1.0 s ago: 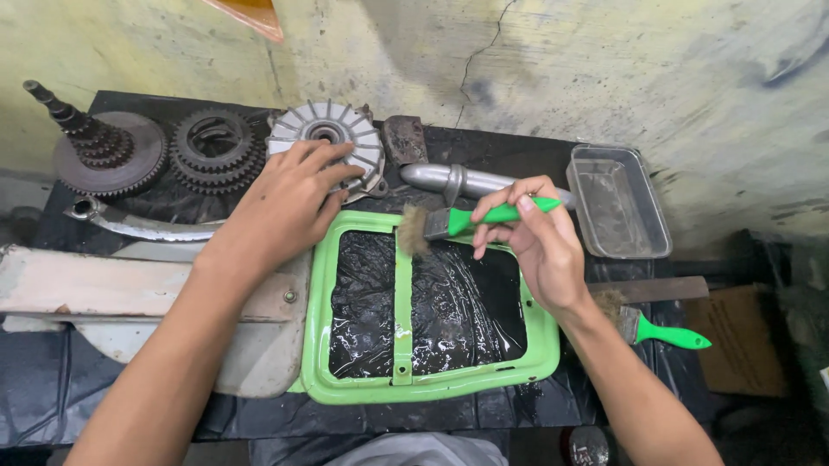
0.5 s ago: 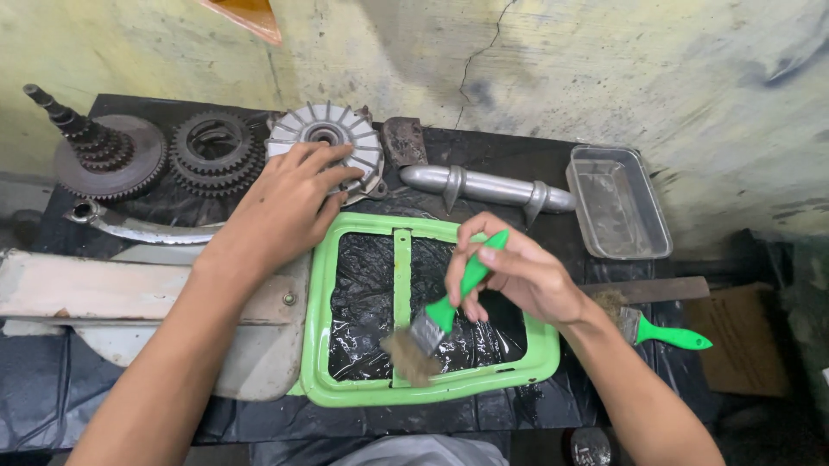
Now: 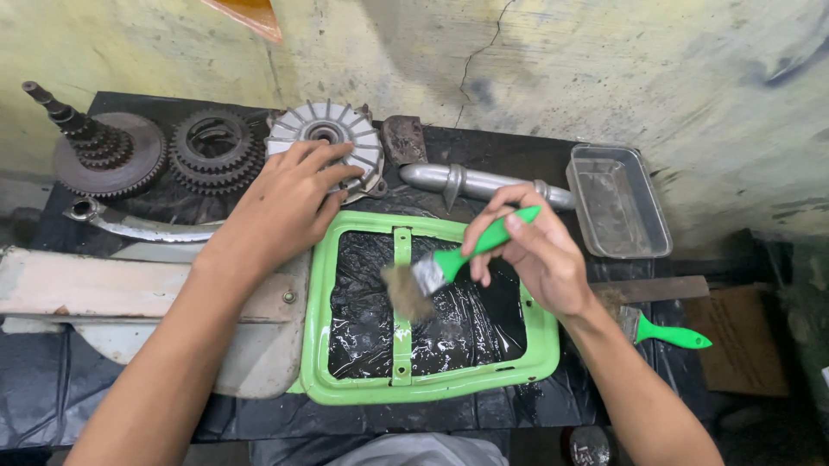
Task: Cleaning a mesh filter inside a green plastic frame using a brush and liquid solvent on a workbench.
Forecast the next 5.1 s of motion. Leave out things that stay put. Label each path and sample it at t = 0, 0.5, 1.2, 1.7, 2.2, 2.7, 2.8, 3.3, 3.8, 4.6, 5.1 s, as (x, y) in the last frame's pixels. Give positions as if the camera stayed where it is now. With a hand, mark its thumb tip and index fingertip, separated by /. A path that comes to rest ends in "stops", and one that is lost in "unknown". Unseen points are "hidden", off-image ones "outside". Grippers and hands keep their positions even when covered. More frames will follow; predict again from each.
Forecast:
green-handled paintbrush: (456, 259) (458, 250) (448, 238) (483, 225) (548, 226) (573, 244) (579, 223) (559, 263) (558, 286) (555, 286) (546, 308)
right hand: (515, 217)/(494, 205) (521, 207)/(497, 205) (510, 207)/(491, 205) (537, 192)/(525, 188) (579, 175)/(572, 173) (591, 181)/(589, 193) (611, 165)/(600, 172) (569, 203)/(562, 215) (559, 229)/(552, 236) (562, 245)/(556, 244) (550, 266)/(544, 264)

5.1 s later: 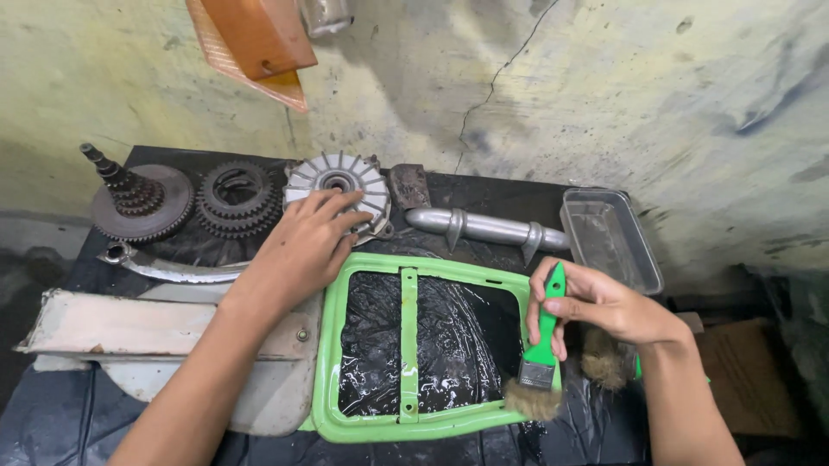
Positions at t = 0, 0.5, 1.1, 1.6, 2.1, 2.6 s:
green-handled paintbrush: (544, 344) (555, 339) (560, 341) (527, 344) (462, 367) (436, 346)
right hand: (546, 305)/(541, 302) (553, 291)/(542, 289) (560, 290)/(549, 289) (535, 296)/(522, 296) (482, 330)/(473, 326) (446, 308)/(442, 307)

